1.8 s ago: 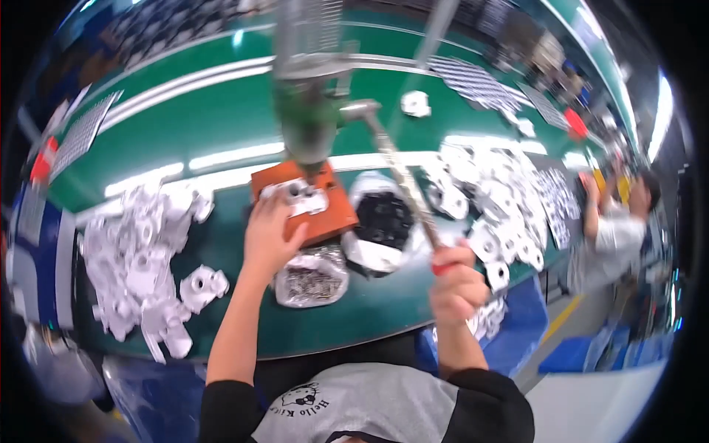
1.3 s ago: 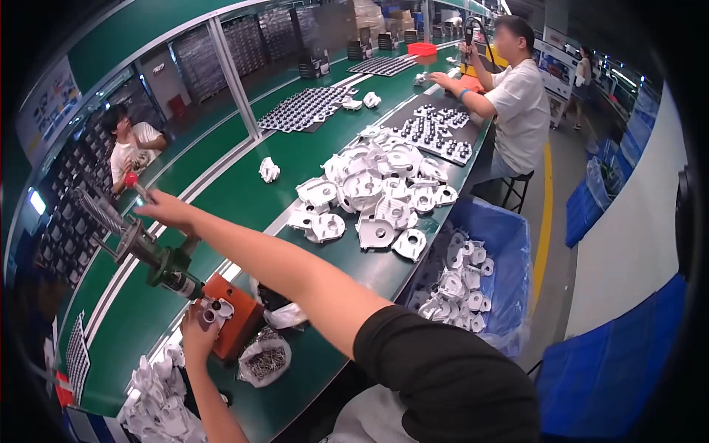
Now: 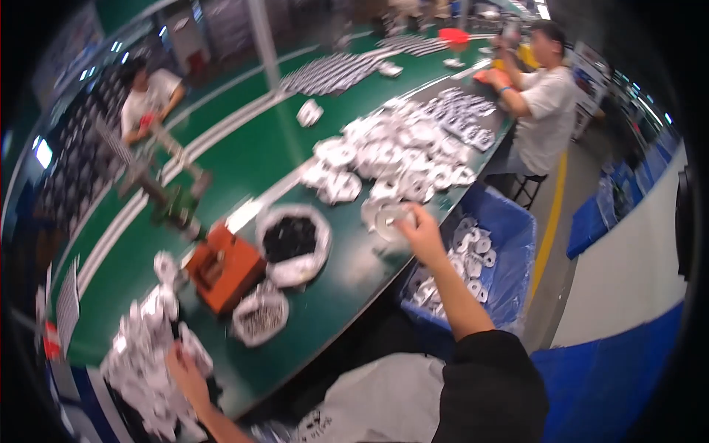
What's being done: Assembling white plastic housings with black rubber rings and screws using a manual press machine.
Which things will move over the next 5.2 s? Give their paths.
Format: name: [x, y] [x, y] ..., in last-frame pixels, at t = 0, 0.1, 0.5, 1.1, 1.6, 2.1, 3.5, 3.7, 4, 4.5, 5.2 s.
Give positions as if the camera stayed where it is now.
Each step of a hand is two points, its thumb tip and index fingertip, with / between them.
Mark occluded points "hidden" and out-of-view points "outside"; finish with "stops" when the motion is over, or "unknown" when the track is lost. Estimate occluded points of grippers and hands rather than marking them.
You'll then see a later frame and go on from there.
white plastic housing with tube socket: [194, 350] [205, 341] [251, 331] [259, 320] [265, 322] [238, 299] [208, 263] stops
white plastic cover with round hole: [392, 220] [371, 231] [283, 309] [283, 312] [282, 317] [252, 296] hidden hidden hidden hidden hidden
left hand: [185, 352]/[181, 344] [192, 349]/[192, 336] [244, 328]/[264, 314] [265, 324]/[257, 315] [268, 326]/[261, 316] [246, 315]/[237, 310] [237, 272]/[224, 262] stops
right hand: [396, 221]/[396, 210] [377, 225]/[373, 216] [290, 317]/[269, 316] [286, 320]/[273, 296] [286, 331]/[271, 302] [282, 285]/[273, 252] [232, 251]/[228, 245] [236, 254]/[227, 245] [256, 305]/[243, 297] [260, 315]/[257, 310] [239, 244]/[234, 243]

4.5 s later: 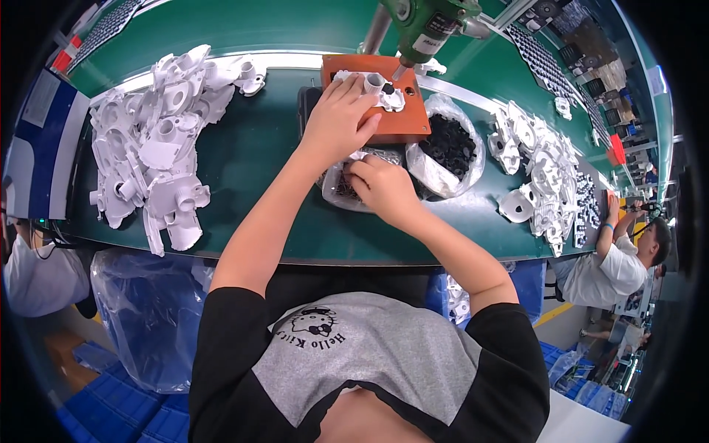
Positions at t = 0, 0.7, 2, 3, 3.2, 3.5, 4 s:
metal press lever with red grip: hidden hidden hidden [475, 16] outside [541, 33] [622, 111]
left hand: [373, 115]/[372, 97] [374, 115]/[373, 97] [373, 116]/[371, 98] [371, 118]/[370, 101] [368, 120]/[367, 101] [379, 114]/[382, 85] [370, 110]/[371, 86]
right hand: [352, 180]/[352, 172] [412, 103]/[405, 95] [397, 89]/[395, 85] outside unknown

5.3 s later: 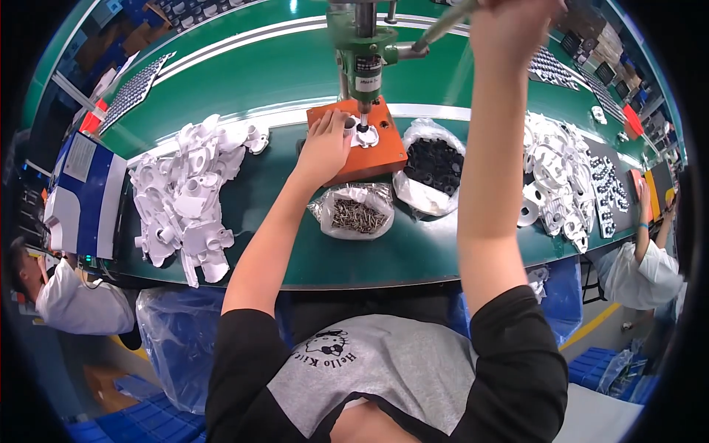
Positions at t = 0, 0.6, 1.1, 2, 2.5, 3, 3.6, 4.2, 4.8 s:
metal press lever with red grip: [449, 22] [452, 117] [423, 26] outside stops
white plastic housing with tube socket: [352, 130] [352, 131] [353, 114] [327, 234] [330, 239] [353, 260] [339, 269] [374, 255] [322, 259]
white plastic cover with round hole: hidden hidden hidden [332, 263] [332, 263] [358, 269] [349, 279] [381, 270] [457, 256]
left hand: [347, 136]/[341, 114] [345, 138]/[340, 117] [341, 127]/[334, 99] [310, 217]/[357, 199] [324, 242]/[365, 225] [339, 242]/[341, 236] [331, 245]/[330, 250] [369, 272]/[380, 233] [318, 276]/[317, 235]
right hand: outside [494, 216]/[477, 199] outside [400, 247]/[392, 227] [398, 259]/[388, 235] [350, 280]/[349, 237] [355, 284]/[346, 232] [374, 264]/[370, 229] [460, 262]/[449, 218]

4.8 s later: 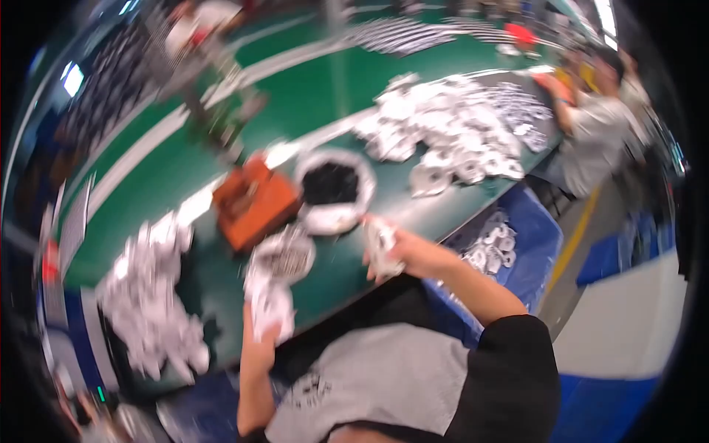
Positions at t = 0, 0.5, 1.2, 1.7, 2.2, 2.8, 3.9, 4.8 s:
white plastic housing with tube socket: [270, 303] [282, 277] [305, 273] [311, 278] [316, 283] [322, 288] [353, 259] [345, 245]
white plastic cover with round hole: [381, 248] [351, 239] [347, 244] stops
black rubber ring: hidden hidden hidden hidden hidden [303, 280] [270, 321] [314, 285]
left hand: [273, 319]/[258, 286] [280, 293]/[291, 258] [349, 305]/[293, 257] [295, 278]/[294, 266] [300, 279]/[294, 277] [299, 284]/[295, 280] [274, 321]/[266, 319] [318, 287]/[315, 280]
right hand: [383, 251]/[361, 219] [365, 231]/[331, 230] [315, 284]/[304, 248] [320, 284]/[309, 256] [327, 286]/[306, 269] [318, 289]/[311, 274] [358, 248]/[344, 236] [353, 228]/[348, 224]

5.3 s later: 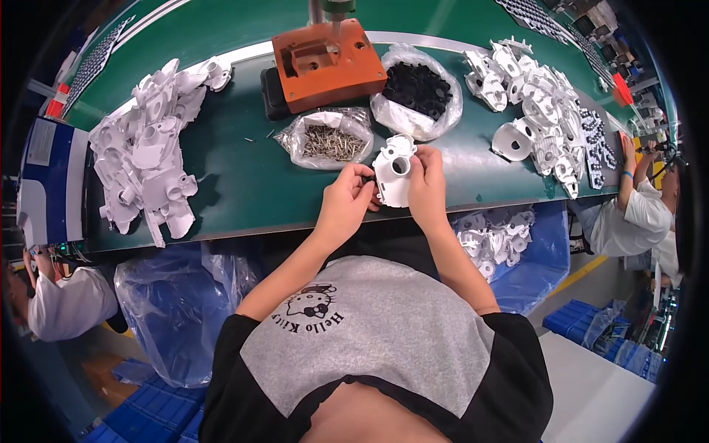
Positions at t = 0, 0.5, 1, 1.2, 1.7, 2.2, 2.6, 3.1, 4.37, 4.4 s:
white plastic housing with tube socket: [394, 171] [398, 175] [376, 186] [376, 187] [369, 190] [363, 199] [360, 200] [367, 173] [365, 180] [366, 179]
white plastic cover with round hole: [390, 192] [395, 193] hidden hidden hidden hidden hidden [356, 189] [348, 199] [349, 198]
black rubber ring: [367, 179] [350, 163] [370, 166] [359, 167] [361, 169] [347, 182] [346, 183] [374, 146] [370, 154] [371, 153]
left hand: [371, 182]/[370, 174] [344, 167]/[349, 157] [364, 167]/[355, 170] [355, 169]/[343, 175] [358, 174]/[363, 160] [345, 187]/[344, 181] [343, 179]/[342, 175] [345, 190]/[329, 157] [364, 216]/[344, 181] [363, 216]/[345, 182]
right hand: [413, 156]/[413, 148] [415, 165]/[414, 136] [395, 173]/[389, 143] [395, 174]/[389, 142] [388, 176]/[380, 145] [380, 184]/[369, 154] [377, 184]/[368, 152] [387, 170]/[395, 132] [384, 171]/[382, 139] [385, 171]/[383, 138]

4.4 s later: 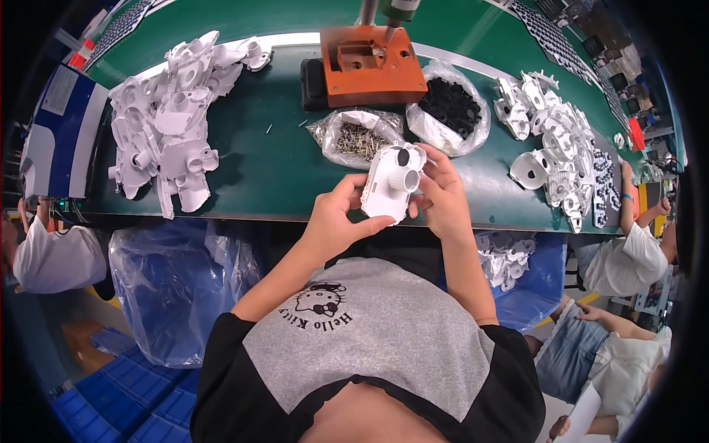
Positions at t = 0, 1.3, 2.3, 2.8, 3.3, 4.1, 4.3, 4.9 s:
white plastic housing with tube socket: [394, 182] [381, 56] [366, 53] [365, 54] [366, 55] [364, 52] [363, 55] [377, 55]
black rubber ring: [403, 157] [400, 58] [381, 50] [381, 50] [381, 50] [379, 44] stops
small metal screw: hidden hidden [382, 124] [408, 28] [377, 30] stops
left hand: [388, 217]/[374, 181] [364, 75]/[368, 68] [368, 73]/[360, 67] [380, 98]/[364, 66] [381, 100]/[365, 66] [381, 100]/[366, 64] [379, 100]/[363, 67] [392, 101]/[377, 67]
right hand: [414, 177]/[415, 146] [465, 90]/[461, 84] [381, 140]/[384, 135] [414, 49]/[412, 46] [387, 49]/[394, 47] [387, 67]/[388, 54] [406, 74]/[407, 45] outside

